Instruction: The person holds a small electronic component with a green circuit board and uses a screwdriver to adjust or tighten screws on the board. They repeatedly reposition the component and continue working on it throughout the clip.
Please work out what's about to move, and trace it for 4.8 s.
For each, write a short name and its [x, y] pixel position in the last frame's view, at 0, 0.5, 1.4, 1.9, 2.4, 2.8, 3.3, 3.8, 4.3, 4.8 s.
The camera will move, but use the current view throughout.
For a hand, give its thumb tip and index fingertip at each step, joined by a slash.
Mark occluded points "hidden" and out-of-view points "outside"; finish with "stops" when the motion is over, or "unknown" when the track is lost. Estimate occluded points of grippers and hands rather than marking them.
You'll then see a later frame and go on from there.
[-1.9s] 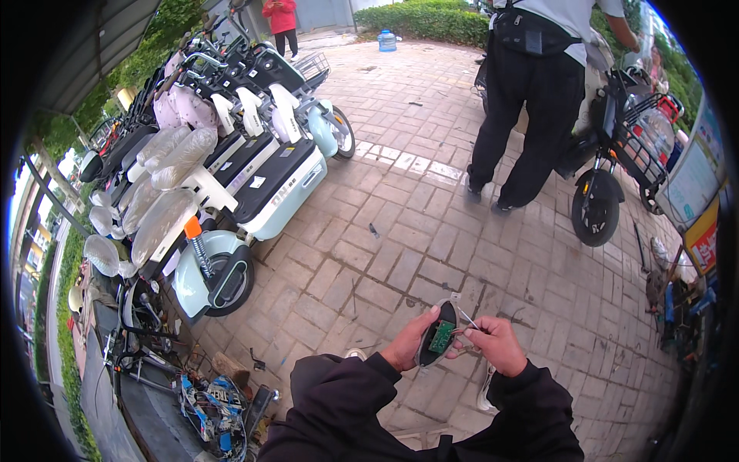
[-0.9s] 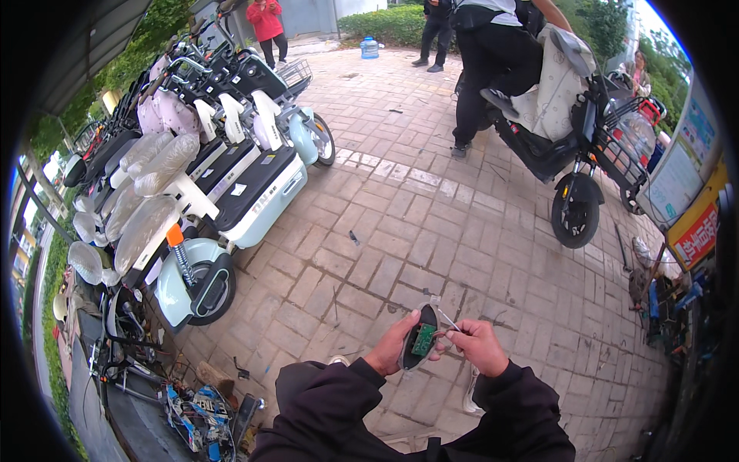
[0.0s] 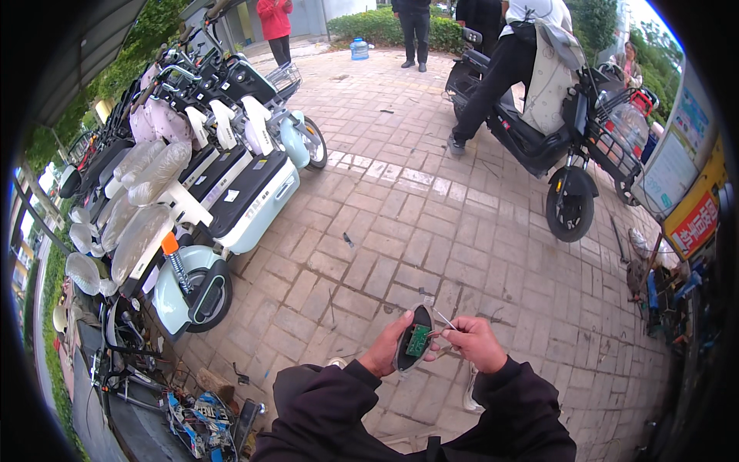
oval housing with green circuit board: [415, 338] [415, 338] [409, 331] [405, 327] stops
small screwdriver: [449, 323] [448, 323] [454, 308] [447, 319] [445, 321] [442, 319] [436, 326] [431, 330] [431, 333] [428, 339]
left hand: [408, 311]/[432, 320] [406, 310]/[432, 321] [394, 304]/[426, 310] [388, 300]/[419, 306] stops
right hand: [445, 333]/[445, 337] [443, 332]/[444, 336] [459, 315]/[454, 316] [457, 323]/[455, 325] [454, 327]/[455, 325] [456, 325]/[450, 324] [452, 331]/[443, 327] [444, 337]/[438, 334] [443, 339]/[436, 338] [440, 344]/[434, 344]

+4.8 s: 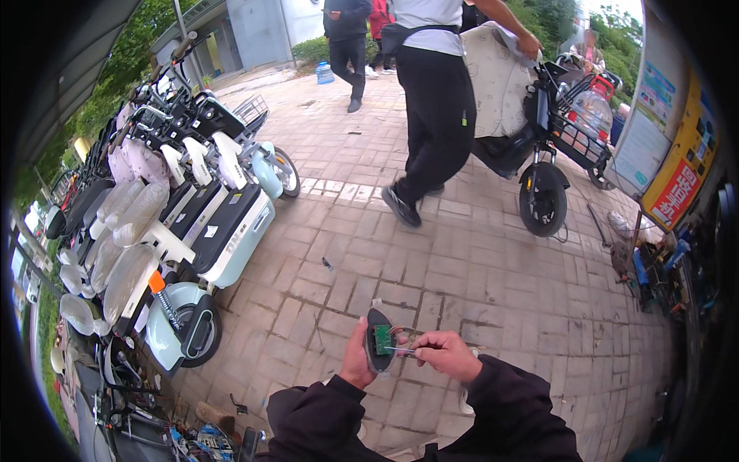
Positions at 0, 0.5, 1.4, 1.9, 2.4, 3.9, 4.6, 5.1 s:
small screwdriver: [406, 350] [406, 350] [406, 351] [407, 351] [410, 340] [431, 325] [416, 348] [403, 354]
left hand: [359, 318]/[391, 320] [361, 317]/[391, 322] [362, 318]/[393, 319] [362, 318]/[394, 321] [362, 317]/[392, 321] [372, 310]/[398, 317] [370, 320]/[395, 319] [359, 319]/[389, 322]
right hand: [418, 353]/[412, 354] [419, 353]/[414, 353] [418, 353]/[413, 354] [419, 353]/[413, 354] [423, 343]/[415, 344] [441, 328]/[436, 330] [429, 353]/[419, 350] [419, 360]/[405, 355]

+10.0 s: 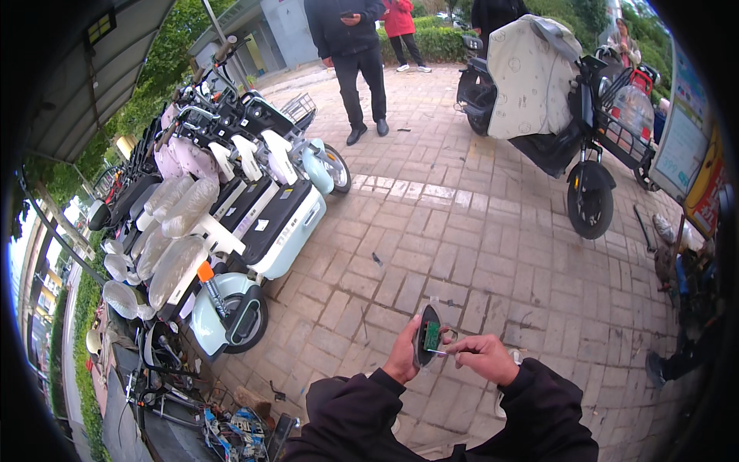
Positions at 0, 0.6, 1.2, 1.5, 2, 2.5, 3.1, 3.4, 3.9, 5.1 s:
oval housing with green circuit board: [430, 336] [427, 335] [430, 331] [436, 326] [440, 321] [441, 319] [436, 321] stops
small screwdriver: [446, 353] [445, 351] [445, 348] [459, 345] [466, 346] [465, 352] [460, 353] [458, 351] stops
left hand: [415, 316]/[440, 321] [412, 315]/[434, 317] [416, 310]/[441, 314] [421, 303]/[448, 309] [425, 299]/[449, 304] [425, 297]/[450, 302] [422, 301]/[446, 305] [415, 297]/[439, 302] [423, 301]/[444, 306] [419, 302]/[444, 307]
right hand: [460, 358]/[448, 354] [458, 357]/[446, 350] [460, 355]/[448, 350] [471, 352]/[460, 345] [475, 352]/[467, 345] [475, 356]/[466, 351] [471, 359]/[462, 353] [470, 356]/[461, 351] [468, 357]/[459, 352] [464, 359]/[456, 354]

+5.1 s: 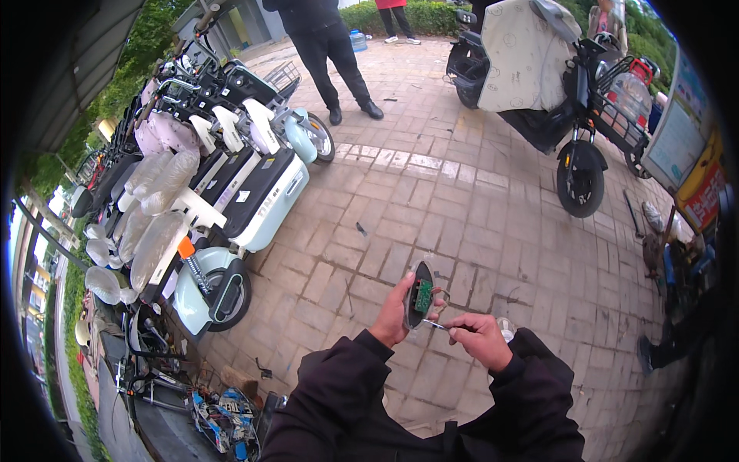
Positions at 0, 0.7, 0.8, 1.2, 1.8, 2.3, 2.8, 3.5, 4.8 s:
small screwdriver: [442, 327] [437, 329] [435, 332] [430, 335] stops
left hand: [406, 273]/[432, 279] [399, 267]/[431, 270] [400, 267]/[431, 272] [410, 273]/[434, 275] [424, 290]/[429, 282] [424, 288]/[429, 284] [428, 291]/[432, 287] [426, 289]/[432, 286] [421, 288]/[427, 287]
right hand: [453, 334]/[446, 328] [452, 337]/[443, 331] [451, 340]/[440, 333] [447, 343]/[436, 335] [433, 345]/[425, 343] [432, 345]/[427, 337] [435, 347]/[426, 347] [432, 348]/[427, 342] [434, 347]/[424, 338]

